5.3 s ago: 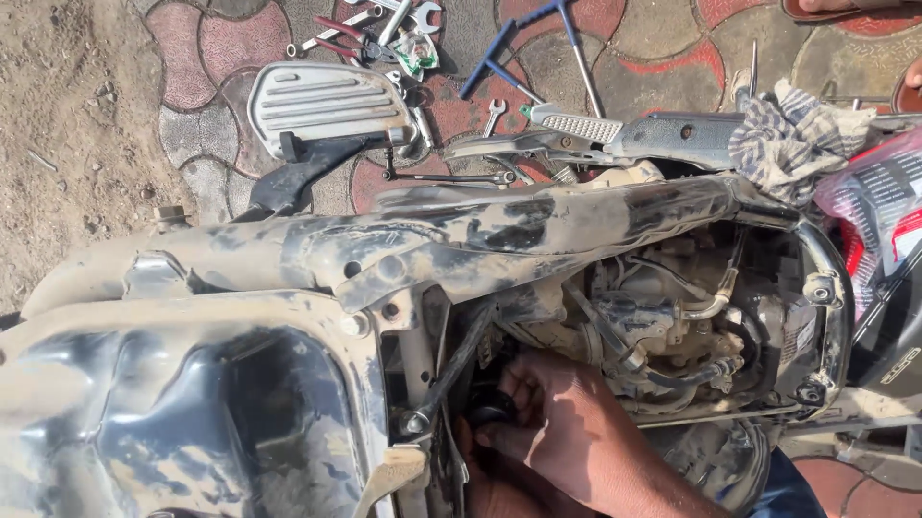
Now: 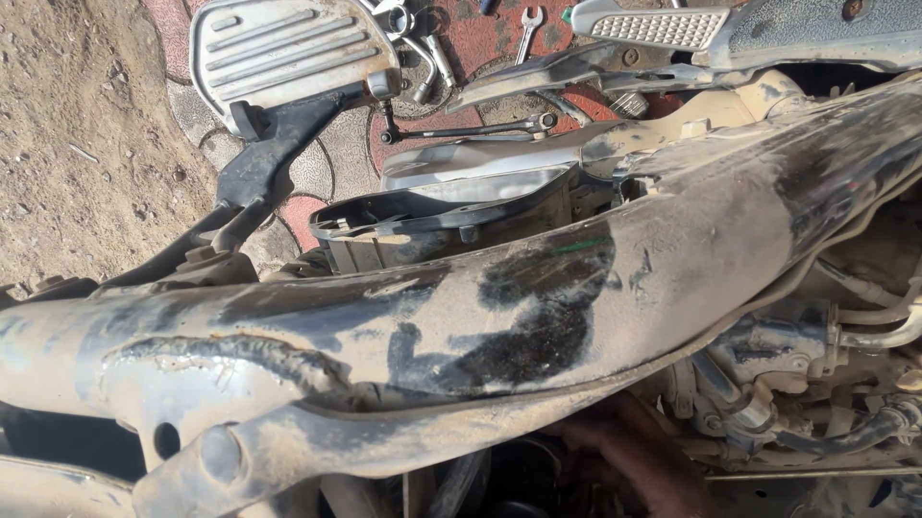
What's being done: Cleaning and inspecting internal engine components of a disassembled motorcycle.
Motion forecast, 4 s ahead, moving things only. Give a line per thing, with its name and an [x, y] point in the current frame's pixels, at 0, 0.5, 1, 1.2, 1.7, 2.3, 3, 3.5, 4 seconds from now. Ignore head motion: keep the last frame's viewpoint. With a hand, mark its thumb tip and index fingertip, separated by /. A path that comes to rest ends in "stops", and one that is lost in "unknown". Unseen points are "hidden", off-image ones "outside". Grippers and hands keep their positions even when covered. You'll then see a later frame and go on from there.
round black plastic cap: hidden hidden hidden [403, 489] [392, 511] outside hidden hidden outside
right hand: [574, 482]/[556, 426] [589, 508]/[580, 450] outside/[567, 473] outside/[567, 483] outside/[563, 482] outside/[558, 481] outside [719, 516]/[704, 471] outside

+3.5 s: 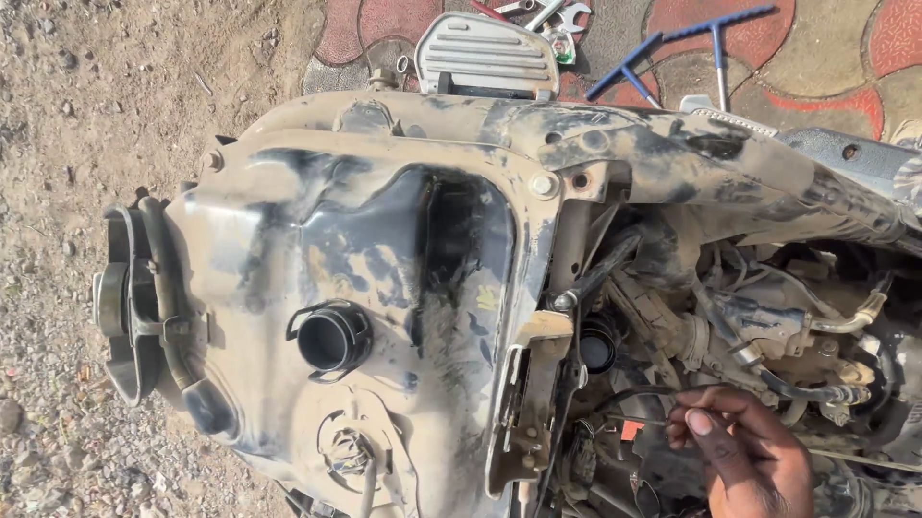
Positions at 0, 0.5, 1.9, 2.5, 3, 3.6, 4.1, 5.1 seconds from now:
round black plastic cap: hidden [729, 494] [645, 361] [640, 376] [634, 372] [610, 390] stops
right hand: [708, 422]/[701, 401] [782, 493]/[756, 450] [673, 364]/[664, 354] [668, 391]/[671, 391] [658, 382]/[662, 374] [663, 392]/[683, 363] [646, 387]/[643, 363] [655, 402]/[641, 358]

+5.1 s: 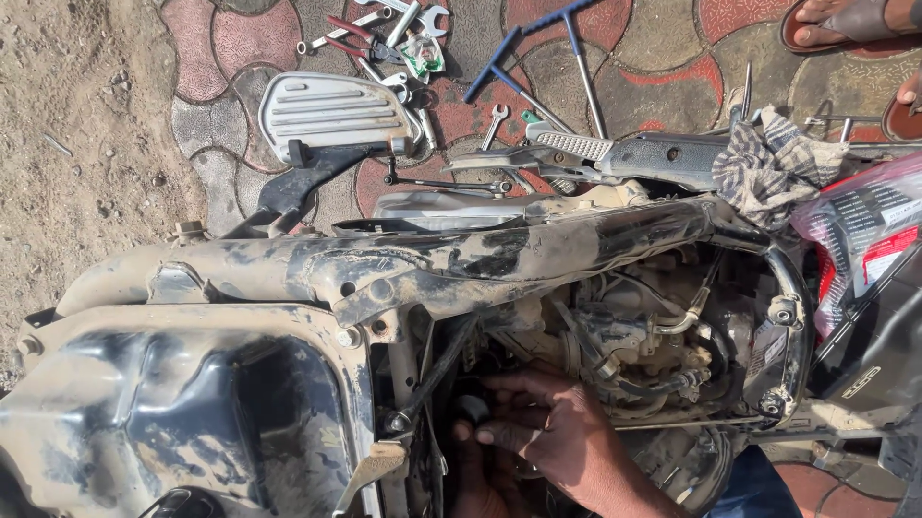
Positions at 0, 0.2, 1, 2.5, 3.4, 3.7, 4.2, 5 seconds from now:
left hand: [458, 432]/[474, 407] [458, 427]/[477, 402] [473, 427]/[491, 409] outside [576, 304]/[473, 214] [577, 316]/[470, 226] [588, 321]/[480, 225] [579, 307]/[465, 216]
right hand: [488, 431]/[482, 388] [486, 433]/[480, 388] [463, 465]/[467, 427] unknown

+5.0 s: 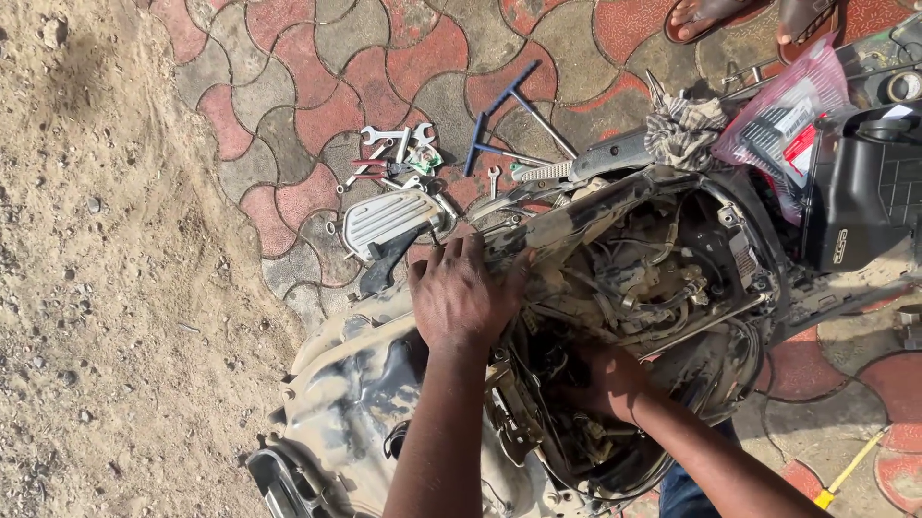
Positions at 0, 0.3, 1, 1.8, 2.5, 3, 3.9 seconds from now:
left hand: [529, 257]/[475, 243] [530, 260]/[477, 246] [532, 263]/[484, 249] [555, 415]/[561, 374] [567, 411]/[558, 373] [600, 395]/[555, 397] [571, 396]/[566, 380]
right hand: [559, 392]/[564, 348] [568, 414]/[571, 365] [590, 446]/[567, 385] [586, 415]/[566, 382] [564, 351]/[564, 343] [600, 382]/[611, 398] [600, 372]/[595, 350]

